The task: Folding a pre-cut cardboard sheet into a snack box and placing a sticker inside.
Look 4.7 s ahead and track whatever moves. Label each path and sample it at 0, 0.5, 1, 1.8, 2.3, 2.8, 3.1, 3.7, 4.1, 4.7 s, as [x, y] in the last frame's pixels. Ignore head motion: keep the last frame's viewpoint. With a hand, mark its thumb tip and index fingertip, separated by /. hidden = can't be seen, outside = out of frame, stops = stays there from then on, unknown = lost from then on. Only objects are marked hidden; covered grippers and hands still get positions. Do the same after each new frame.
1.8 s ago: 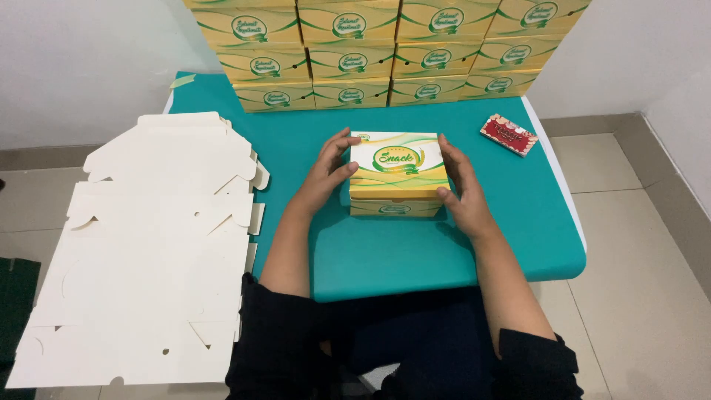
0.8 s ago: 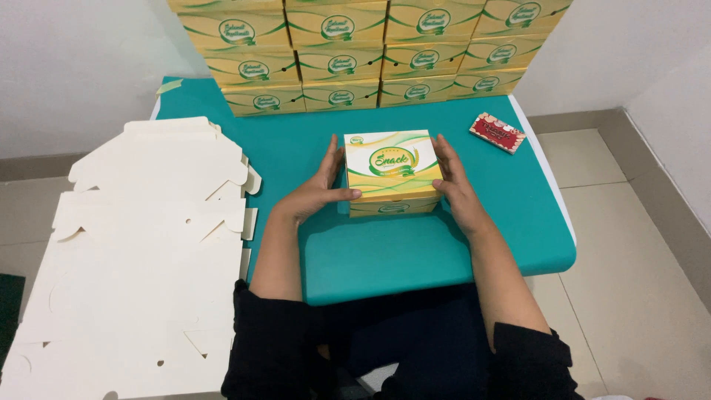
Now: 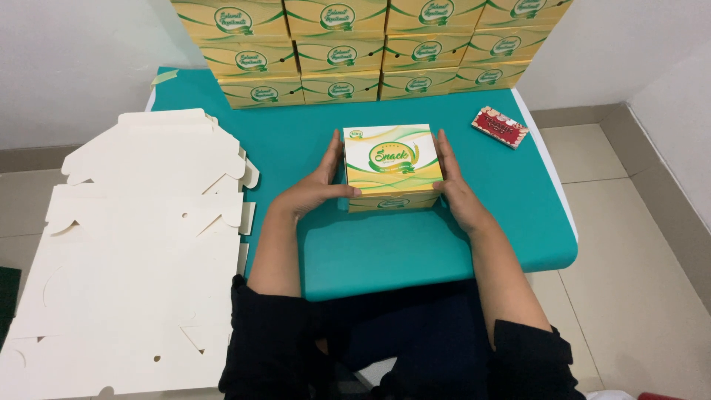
yellow and white snack box: [392, 166] [391, 166] [396, 175] [186, 186] [133, 70] [169, 60] [167, 65] [171, 82] stops
pre-cut cardboard box sheet: [136, 251] [136, 251] [136, 251] [136, 251] [136, 251] [136, 251] [136, 251] [136, 251] [117, 275] [84, 282]
left hand: [364, 193]/[339, 131] [365, 191]/[343, 134] [397, 228]/[347, 192] [218, 308]/[132, 241] [119, 111]/[87, 83] [164, 103]/[122, 76] [164, 106]/[130, 86] [128, 273]/[112, 229] outside/[38, 347] [21, 392]/[21, 346]
right hand: [434, 185]/[439, 132] [434, 186]/[432, 136] [447, 207]/[445, 187] [281, 243]/[273, 172] [187, 115]/[180, 66] [189, 115]/[188, 66] [189, 120]/[189, 90] [184, 261]/[164, 217] [200, 387]/[177, 333] [161, 339]/[111, 346]

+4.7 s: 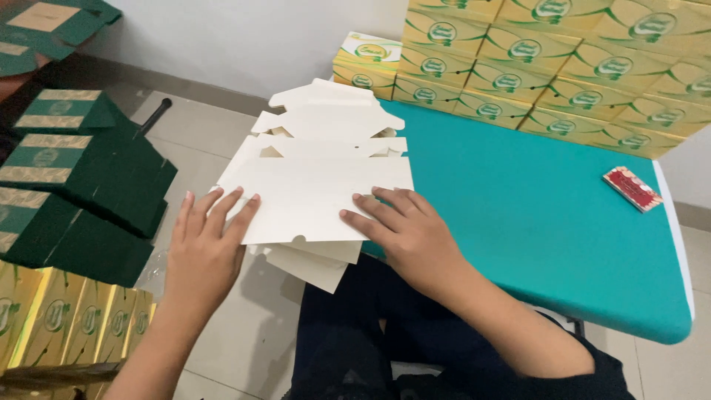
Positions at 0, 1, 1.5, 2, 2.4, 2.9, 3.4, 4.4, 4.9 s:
pre-cut cardboard box sheet: [324, 169] [526, 217] [516, 222] [520, 218] [520, 221] [518, 225] [510, 209] stops
left hand: [243, 228]/[259, 197] [476, 267]/[496, 227] [479, 313]/[478, 258] [478, 301]/[483, 254] [474, 297]/[486, 258] [491, 336]/[508, 291] [513, 310]/[508, 256] [489, 315]/[487, 248] [498, 330]/[482, 250]
right hand: [369, 222]/[341, 212] [491, 305]/[507, 272] [549, 303]/[559, 282] [485, 297]/[493, 263] [507, 306]/[533, 272] [556, 308]/[549, 293] [545, 222]/[545, 198] [499, 267]/[501, 251] [545, 277]/[549, 266]

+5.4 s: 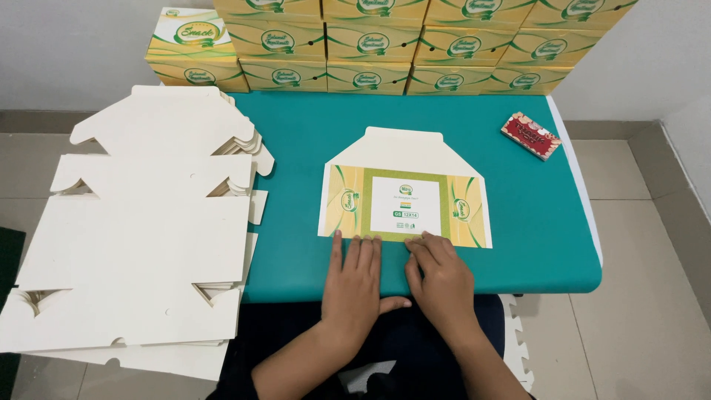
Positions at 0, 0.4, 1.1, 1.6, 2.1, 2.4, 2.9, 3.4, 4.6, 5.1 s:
pre-cut cardboard box sheet: [404, 192] [406, 191] [406, 192] [405, 194] [411, 193] [423, 205] [444, 193] [407, 172] [410, 184] [407, 185]
left hand: [409, 304]/[372, 240] [387, 300]/[336, 232] [387, 304]/[338, 235] [383, 302]/[338, 235] [362, 232]/[319, 194] [349, 245]/[335, 210] [357, 219]/[337, 181] [358, 191]/[321, 147] [399, 303]/[395, 247] [401, 303]/[394, 249]
right hand: [414, 258]/[411, 245] [387, 256]/[384, 238] [481, 262]/[481, 249] [385, 253]/[381, 238] [451, 250]/[492, 213] [489, 259]/[504, 232] [503, 236]/[539, 211] [427, 247]/[426, 225] [458, 258]/[460, 257] [441, 259]/[440, 254]

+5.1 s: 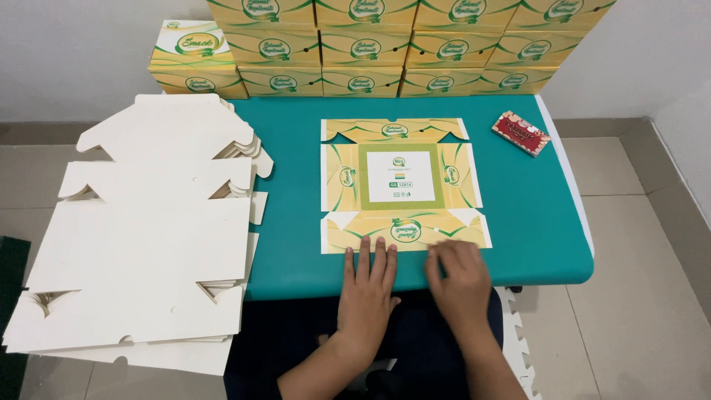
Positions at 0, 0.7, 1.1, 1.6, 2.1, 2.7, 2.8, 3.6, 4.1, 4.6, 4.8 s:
pre-cut cardboard box sheet: [401, 183] [399, 182] [397, 182] [499, 137] [419, 211] [418, 211] [420, 211] [415, 211] [415, 211] [415, 205] [416, 204]
left hand: [397, 299]/[390, 246] [395, 308]/[381, 248] [377, 291]/[334, 232] [376, 288]/[329, 228] [311, 284]/[325, 249] [315, 244]/[288, 210] [316, 249]/[312, 241] [323, 283]/[318, 251] [330, 284]/[334, 244] [332, 280]/[335, 247] [333, 278]/[337, 244]
right hand: [435, 254]/[434, 248] [430, 259]/[430, 246] [476, 184]/[491, 162] [571, 188]/[571, 179] [401, 282]/[385, 263] [354, 294]/[334, 270] [342, 290]/[329, 259] [325, 292]/[325, 259] [338, 314]/[339, 274] [389, 237]/[396, 213] [390, 228]/[393, 210]

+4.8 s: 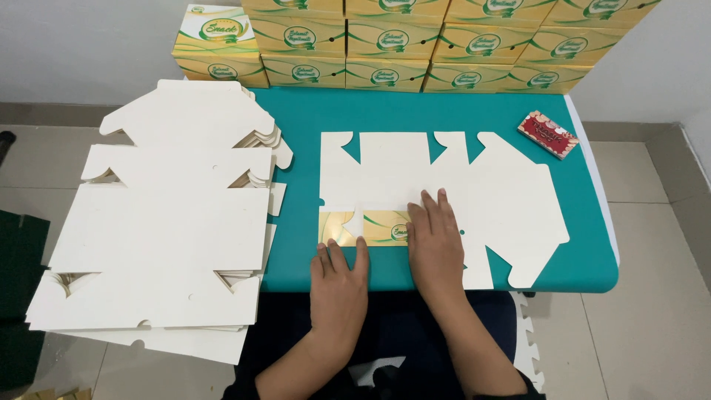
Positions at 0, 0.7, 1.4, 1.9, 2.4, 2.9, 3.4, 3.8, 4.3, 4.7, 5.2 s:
left hand: [350, 273]/[355, 239] [361, 271]/[358, 240] [359, 276]/[359, 243] [418, 283]/[431, 261] [443, 290]/[449, 246] [438, 296]/[439, 253] [443, 292]/[438, 251] [456, 303]/[434, 252] [459, 296]/[434, 253] [490, 306]/[482, 249] [484, 306]/[480, 251]
right hand: [410, 225]/[414, 208] [434, 258]/[427, 245] [399, 263]/[402, 238] [408, 303]/[411, 276] [458, 298]/[469, 264] [467, 252]/[504, 217] [478, 268]/[470, 250] [478, 276]/[470, 257] [532, 249]/[550, 235] [516, 259]/[528, 242] [537, 266]/[538, 251]

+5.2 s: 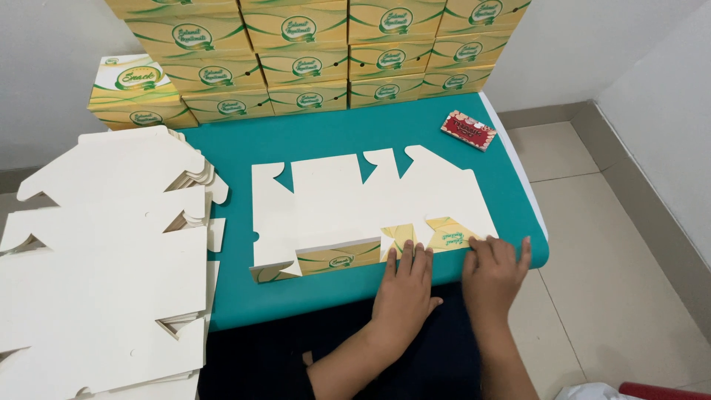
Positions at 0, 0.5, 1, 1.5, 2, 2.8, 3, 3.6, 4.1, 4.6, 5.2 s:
pre-cut cardboard box sheet: [370, 211] [374, 210] [375, 209] [364, 229] [376, 217] [382, 210] [385, 210] [382, 219] [370, 217] [379, 228] [377, 227]
left hand: [438, 300]/[425, 248] [440, 295]/[426, 249] [438, 301]/[426, 252] [406, 325]/[419, 287] [382, 300]/[383, 279] [348, 324]/[358, 304] [348, 322]/[356, 304] [332, 322]/[334, 310] [248, 266]/[234, 238] [274, 265]/[262, 253] [268, 266]/[266, 251]
right hand: [477, 253]/[475, 239] [463, 256]/[453, 251] [501, 251]/[496, 230] [491, 274]/[486, 252] [450, 309]/[450, 294] [386, 317]/[384, 309] [416, 308]/[415, 307] [427, 304]/[424, 288] [325, 287]/[323, 274] [300, 252]/[295, 224] [275, 275]/[268, 256]

